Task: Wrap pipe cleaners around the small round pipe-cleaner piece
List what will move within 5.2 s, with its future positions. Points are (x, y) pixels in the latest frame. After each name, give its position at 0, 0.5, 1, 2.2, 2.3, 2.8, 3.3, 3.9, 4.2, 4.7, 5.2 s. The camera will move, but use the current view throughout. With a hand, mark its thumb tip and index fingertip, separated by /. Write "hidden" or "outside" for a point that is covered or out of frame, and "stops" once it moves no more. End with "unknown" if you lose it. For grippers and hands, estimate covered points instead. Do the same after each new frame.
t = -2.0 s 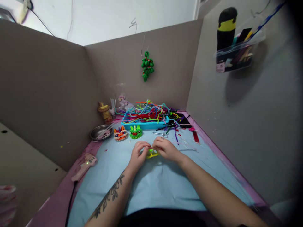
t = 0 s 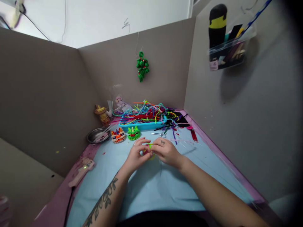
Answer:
round green, yellow and pink pipe-cleaner piece: (150, 151) (148, 148) (148, 153) (149, 162) (149, 160) (149, 161) (151, 166) (150, 150) (149, 161) (147, 152) (150, 164)
light pink pipe cleaner: (181, 141) (191, 159) (185, 146) (177, 141) (177, 139) (177, 138) (176, 142) (178, 143) (177, 144) (177, 145) hidden
left hand: (151, 154)/(151, 154) (151, 152)/(152, 150) (151, 159)/(150, 160) (151, 154)/(151, 157) (151, 154)/(150, 157) (150, 157)/(149, 158) (151, 161)/(151, 162) (148, 156)/(153, 157) (149, 155)/(149, 157) (147, 154)/(150, 156) (150, 158)/(149, 160)
right hand: (153, 152)/(150, 153) (154, 149)/(151, 151) (152, 156)/(149, 156) (155, 150)/(150, 152) (154, 151)/(151, 152) (153, 152)/(150, 152) (153, 156)/(152, 157) (152, 151)/(156, 154) (154, 151)/(151, 150) (153, 152)/(155, 157) (154, 153)/(152, 155)

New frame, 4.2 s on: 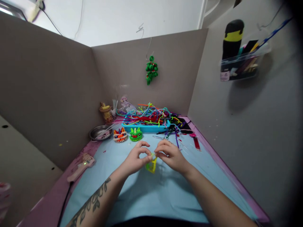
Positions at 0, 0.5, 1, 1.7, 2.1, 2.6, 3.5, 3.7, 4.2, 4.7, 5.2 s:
round green, yellow and pink pipe-cleaner piece: (151, 164) (150, 154) (153, 167) (152, 161) (154, 169) (152, 163) (149, 142) (149, 143) (151, 145) (155, 141) (150, 143)
left hand: (152, 158)/(151, 160) (150, 157)/(153, 159) (153, 161)/(151, 162) (151, 158)/(153, 160) (155, 161)/(152, 163) (150, 157)/(152, 154) (149, 145)/(142, 138) (148, 146)/(143, 139) (149, 148)/(147, 142) (149, 149)/(142, 142) (150, 149)/(150, 146)
right hand: (158, 154)/(155, 153) (156, 155)/(157, 160) (157, 156)/(155, 158) (157, 157)/(156, 159) (157, 159)/(154, 161) (157, 155)/(155, 157) (158, 150)/(153, 150) (157, 149)/(155, 150) (156, 149)/(156, 142) (159, 143)/(160, 139) (154, 147)/(156, 143)

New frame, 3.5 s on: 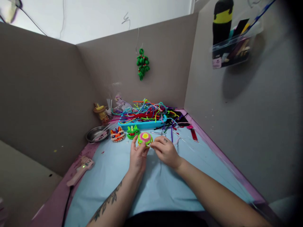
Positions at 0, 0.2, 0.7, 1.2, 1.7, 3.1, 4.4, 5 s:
round green, yellow and pink pipe-cleaner piece: (145, 139) (145, 140) (147, 142) (151, 137) (147, 140) (135, 138) (147, 141) (143, 140)
light pink pipe cleaner: (174, 144) (175, 145) (176, 142) (176, 141) (174, 143) (155, 136) (155, 144) (151, 140)
left hand: (145, 142)/(138, 136) (144, 143)/(139, 137) (146, 145)/(143, 139) (145, 146)/(139, 140) (147, 146)/(146, 143) (134, 142)/(134, 142) (145, 146)/(146, 146) (143, 145)/(143, 145)
right hand: (154, 147)/(150, 147) (153, 145)/(152, 146) (152, 145)/(152, 138) (155, 139)/(156, 135) (151, 144)/(152, 139) (163, 136)/(162, 138) (150, 145)/(152, 147) (146, 152)/(142, 148)

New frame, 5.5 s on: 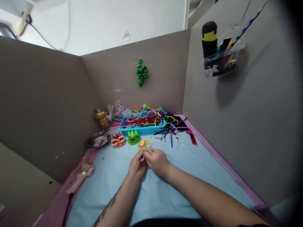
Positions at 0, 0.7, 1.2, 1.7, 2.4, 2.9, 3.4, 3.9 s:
light pink pipe cleaner: (151, 146) (148, 155) (143, 155) (150, 142) (152, 147) (153, 149) (142, 175) (150, 175)
left hand: (144, 150)/(144, 150) (144, 150)/(143, 150) (144, 151)/(144, 150) (144, 150)/(145, 148) (146, 150)/(145, 146) (145, 149)/(142, 146) (141, 147)/(139, 146) (141, 148)/(139, 147)
right hand: (145, 156)/(144, 156) (146, 167)/(137, 168) (151, 149)/(148, 148) (152, 149)/(149, 149) (150, 151)/(146, 151) (147, 155)/(144, 150) (139, 176)/(136, 177) (148, 165)/(142, 156)

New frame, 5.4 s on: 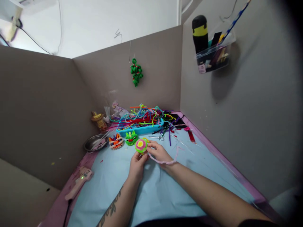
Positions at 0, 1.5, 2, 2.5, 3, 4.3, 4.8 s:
light pink pipe cleaner: (164, 163) (164, 167) (160, 166) (155, 156) (151, 144) (148, 144) (146, 140)
left hand: (148, 155)/(146, 149) (146, 154)/(142, 145) (145, 152)/(142, 146) (142, 151)/(137, 145) (145, 152)/(140, 145) (144, 151)/(142, 145) (142, 151)/(139, 144)
right hand: (147, 148)/(146, 149) (149, 150)/(148, 152) (148, 150)/(147, 151) (144, 156)/(144, 150) (146, 151)/(144, 154) (146, 148)/(147, 151) (150, 145)/(149, 145)

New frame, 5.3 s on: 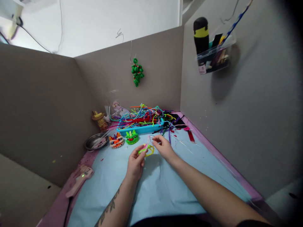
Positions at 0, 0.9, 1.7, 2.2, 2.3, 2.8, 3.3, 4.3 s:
light pink pipe cleaner: (150, 140) (151, 137) (157, 144) (155, 145) (153, 145) (149, 144) (143, 151) (147, 151)
right hand: (154, 142)/(152, 140) (158, 136)/(159, 138) (153, 146)/(155, 146) (151, 148)/(153, 147) (151, 147)/(153, 144) (149, 151)/(147, 152) (144, 159)/(145, 162) (152, 146)/(149, 148)

